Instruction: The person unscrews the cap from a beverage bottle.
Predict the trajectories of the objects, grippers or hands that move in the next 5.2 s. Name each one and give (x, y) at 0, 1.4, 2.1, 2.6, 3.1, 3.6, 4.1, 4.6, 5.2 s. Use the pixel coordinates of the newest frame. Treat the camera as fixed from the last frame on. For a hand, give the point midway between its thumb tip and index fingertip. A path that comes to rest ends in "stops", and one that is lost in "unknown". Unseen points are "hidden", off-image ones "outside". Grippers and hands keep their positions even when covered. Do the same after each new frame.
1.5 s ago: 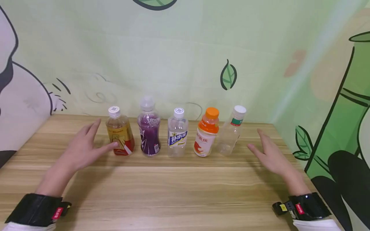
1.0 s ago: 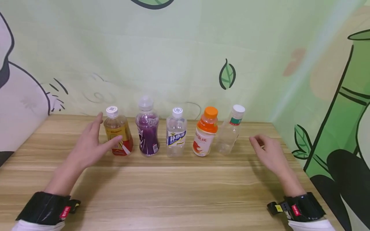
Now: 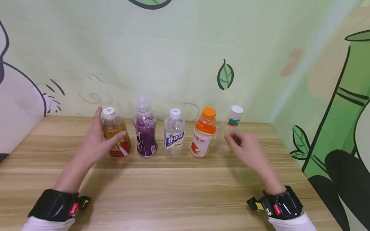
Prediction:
tea bottle with yellow and red label: (116, 135) (117, 138) (124, 146) (128, 149) (137, 153) (148, 153) (158, 154) (166, 154) (170, 156)
white tea bottle cap: (109, 112) (118, 115) (134, 124) (140, 129) (150, 135) (163, 136) (173, 139) (180, 141) (183, 143)
left hand: (116, 118) (122, 125) (135, 134) (140, 139) (148, 145) (158, 146) (167, 147) (173, 148) (177, 150)
right hand: (220, 137) (206, 146) (202, 150) (198, 152) (196, 154) (192, 153) (189, 151) (182, 141) (180, 143)

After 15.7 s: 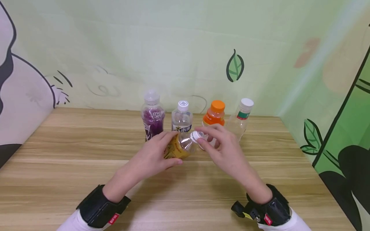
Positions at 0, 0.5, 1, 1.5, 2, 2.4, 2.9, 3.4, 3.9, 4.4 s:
tea bottle with yellow and red label: (180, 146) (180, 147) (180, 147) (180, 147) (180, 147) (181, 147) (181, 146) (181, 147) (175, 146) (168, 148)
left hand: (180, 145) (180, 145) (180, 145) (180, 145) (180, 145) (180, 145) (180, 145) (180, 145) (177, 144) (170, 144)

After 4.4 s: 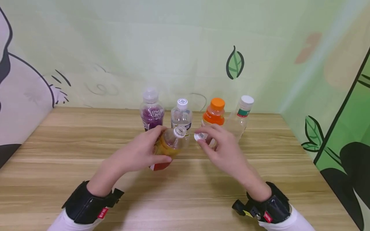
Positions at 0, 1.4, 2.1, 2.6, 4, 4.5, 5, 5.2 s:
tea bottle with yellow and red label: (168, 147) (130, 146) (126, 141) (123, 136) (123, 128) stops
white tea bottle cap: (200, 136) (199, 166) (195, 164) (194, 164) (190, 161) stops
left hand: (170, 143) (137, 139) (131, 132) (128, 129) (120, 116) (120, 114) stops
right hand: (193, 136) (196, 163) (190, 161) (192, 167) (190, 143) (211, 119) stops

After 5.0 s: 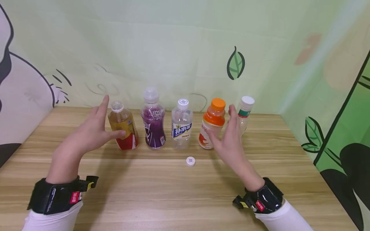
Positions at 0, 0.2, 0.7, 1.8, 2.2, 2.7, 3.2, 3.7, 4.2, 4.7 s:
orange and white bottle with orange cap: (212, 124) (212, 124) (212, 126) (204, 130) (197, 135) (183, 146) (180, 151) (177, 156) (175, 157) (174, 158)
left hand: (121, 114) (122, 113) (123, 113) (136, 112) (149, 121) (168, 142) (172, 150) (174, 154) stops
right hand: (213, 118) (213, 118) (211, 120) (212, 118) (204, 124) (192, 136) (186, 139) (181, 147) (180, 149) (183, 140)

